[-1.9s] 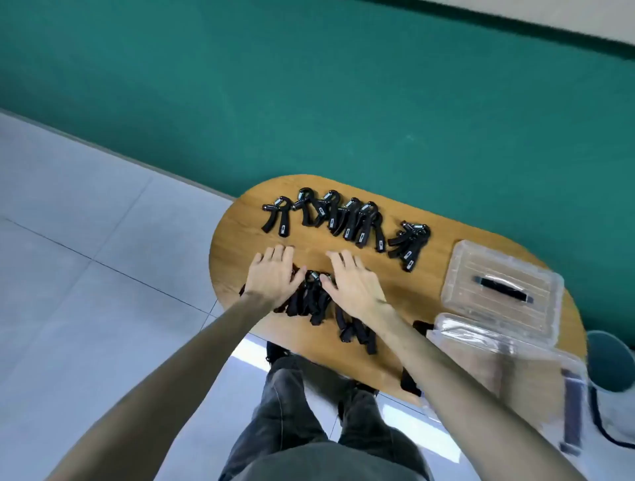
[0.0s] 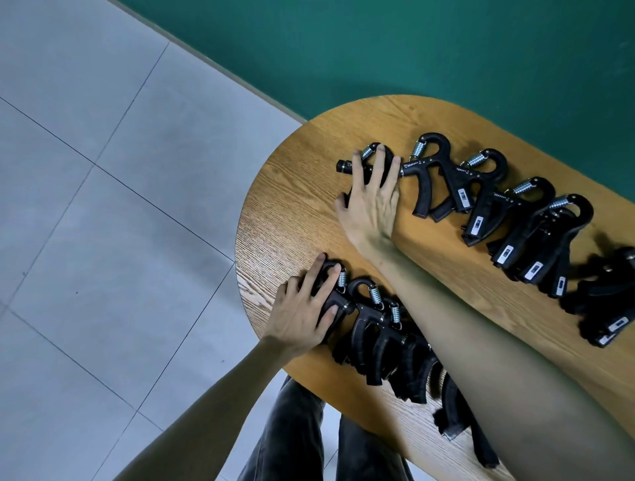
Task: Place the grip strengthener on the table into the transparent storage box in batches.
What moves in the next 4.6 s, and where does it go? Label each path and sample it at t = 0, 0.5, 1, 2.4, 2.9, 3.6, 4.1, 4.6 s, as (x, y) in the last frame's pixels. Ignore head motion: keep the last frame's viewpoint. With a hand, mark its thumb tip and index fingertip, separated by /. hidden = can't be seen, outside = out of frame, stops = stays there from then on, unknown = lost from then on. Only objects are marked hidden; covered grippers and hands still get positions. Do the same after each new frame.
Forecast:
black grip strengthener: hidden hidden (369, 197) outside outside outside outside outside
black grip strengthener: (325, 292) (317, 293) (309, 295) outside outside outside outside outside

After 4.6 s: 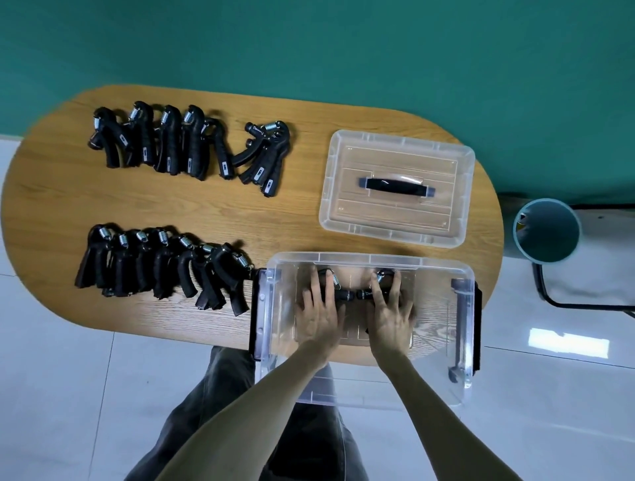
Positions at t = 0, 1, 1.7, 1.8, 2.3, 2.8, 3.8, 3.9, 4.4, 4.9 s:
black grip strengthener: (323, 297) (306, 305) (306, 305) (306, 305) (306, 305) (306, 305) (306, 305) (306, 305) (306, 305) hidden
black grip strengthener: (108, 135) (108, 135) (108, 135) (108, 135) (108, 135) (107, 133) (122, 187) (133, 188) (331, 261) (402, 321)
black grip strengthener: (95, 254) (95, 254) (95, 254) (95, 254) (95, 254) (93, 248) (27, 231) (45, 232) (238, 273) (325, 305)
left hand: (342, 301)/(325, 269) (192, 305)/(182, 270) (71, 273)/(62, 254) (71, 266)/(63, 249) (97, 255)/(76, 230) (99, 252)/(80, 225) (52, 236)/(14, 200) (72, 238)/(38, 199) (265, 286)/(247, 242) (341, 342)/(343, 295)
right hand: (376, 315)/(376, 276) (225, 308)/(234, 259) (98, 248)/(123, 228) (96, 235)/(123, 219) (85, 168)/(95, 148) (108, 157)/(92, 129) (123, 221)/(101, 177) (132, 225)/(108, 173) (308, 293)/(308, 235) (376, 354)/(387, 306)

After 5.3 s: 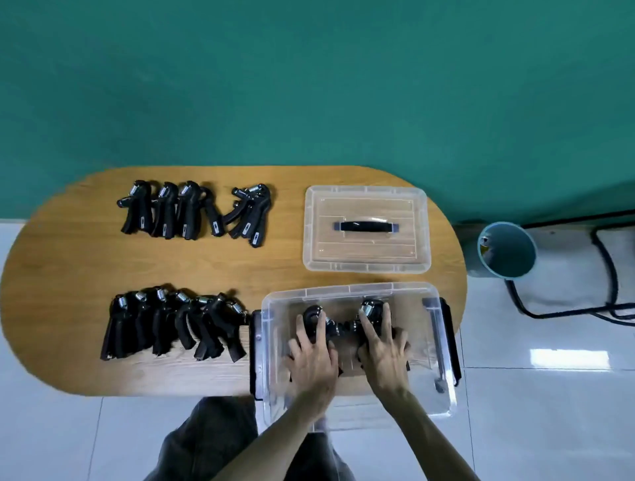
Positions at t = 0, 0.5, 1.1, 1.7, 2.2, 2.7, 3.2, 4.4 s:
black grip strengthener: (373, 328) (368, 328) (368, 324) (352, 326) (338, 328) stops
left hand: (329, 346)/(320, 314) (327, 338)/(318, 310) (333, 349)/(317, 312) (283, 325)/(280, 295) (126, 331)/(130, 312) (100, 325)/(84, 305) (119, 323)/(97, 299) (128, 325)/(108, 297)
right hand: (367, 360)/(363, 314) (362, 346)/(355, 311) (357, 336)/(358, 307) (302, 313)/(302, 286) (174, 292)/(169, 272) (126, 276)/(124, 259) (116, 238)/(120, 223) (132, 221)/(122, 204)

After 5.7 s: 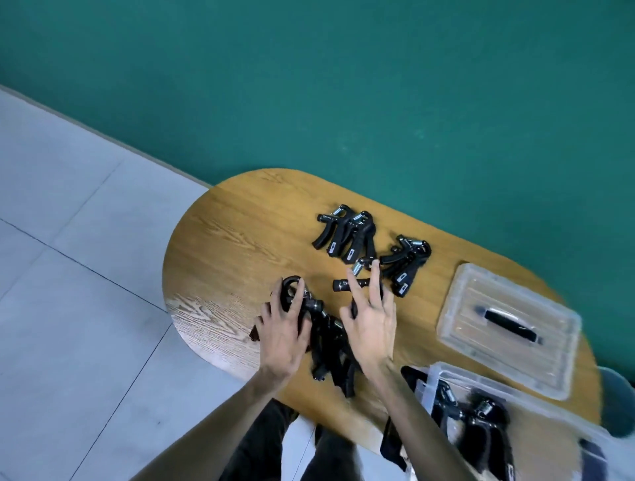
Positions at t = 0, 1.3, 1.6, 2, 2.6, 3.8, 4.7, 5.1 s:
black grip strengthener: (367, 288) (553, 466) (528, 445) (521, 439) (524, 440) (526, 452) stops
black grip strengthener: (291, 305) (480, 431) (466, 421) (460, 412) (465, 414) (468, 441) stops
left hand: (310, 310)/(299, 278) (481, 460)/(482, 412) (463, 439)/(465, 401) (457, 424)/(455, 389) (461, 423)/(458, 390) (317, 315)/(305, 283) (292, 311)/(280, 281) (291, 310)/(284, 279)
right hand: (351, 307)/(353, 271) (517, 476)/(532, 436) (499, 457)/(508, 418) (497, 450)/(503, 415) (488, 442)/(501, 412) (360, 307)/(365, 281) (318, 238)/(327, 217) (312, 237)/(328, 216)

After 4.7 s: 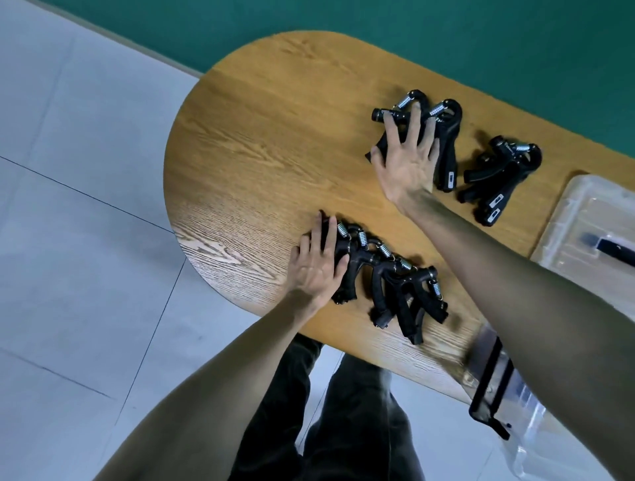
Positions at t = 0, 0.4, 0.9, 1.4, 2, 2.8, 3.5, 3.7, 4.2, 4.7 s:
black grip strengthener: (407, 121) (408, 121) (407, 126) (417, 141) (545, 270) outside (615, 387) (599, 379) (581, 374) (605, 381)
black grip strengthener: (327, 243) (330, 242) (328, 241) (324, 247) (414, 274) (610, 407) (558, 371) (546, 365) (538, 359) (573, 374)
left hand: (346, 253)/(328, 215) (344, 251)/(331, 211) (341, 254)/(328, 212) (337, 256)/(325, 212) (442, 293)/(426, 240) (628, 440)/outside (578, 398)/(581, 352) (565, 392)/(571, 349) (555, 379)/(555, 339) (598, 406)/(602, 364)
right hand: (378, 148)/(392, 114) (365, 146)/(389, 112) (391, 159)/(391, 114) (404, 166)/(399, 126) (519, 310)/(547, 259) outside (609, 422)/outside (598, 412)/(627, 377) (592, 404)/(612, 369) outside

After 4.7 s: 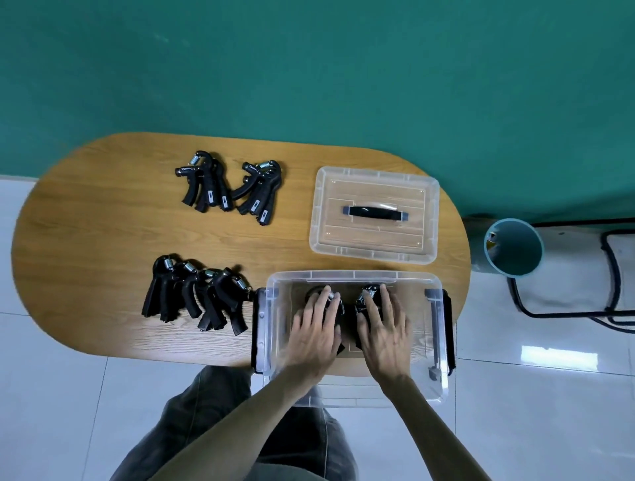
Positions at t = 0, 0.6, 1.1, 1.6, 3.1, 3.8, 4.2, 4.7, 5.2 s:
black grip strengthener: (322, 310) (302, 312) (302, 312) (302, 312) (302, 312) (302, 312) (302, 312) hidden hidden
black grip strengthener: (201, 178) (201, 178) (201, 178) (201, 178) (190, 204) (247, 250) (327, 275) (382, 323) (379, 312)
black grip strengthener: (163, 284) (163, 284) (163, 284) (163, 284) (127, 261) (166, 256) (249, 276) (314, 318) (322, 310)
left hand: (335, 327)/(331, 294) (218, 281)/(209, 257) (140, 293)/(120, 270) (168, 286)/(147, 262) (136, 265)/(107, 237) (183, 274)/(156, 233) (266, 294)/(244, 250) (327, 338)/(318, 297) (339, 326)/(326, 292)
right hand: (362, 316)/(368, 295) (244, 266)/(254, 242) (178, 251)/(190, 235) (174, 208)/(187, 193) (183, 225)/(160, 193) (233, 284)/(219, 237) (307, 308)/(305, 258) (367, 358)/(369, 311) (371, 340)/(370, 298)

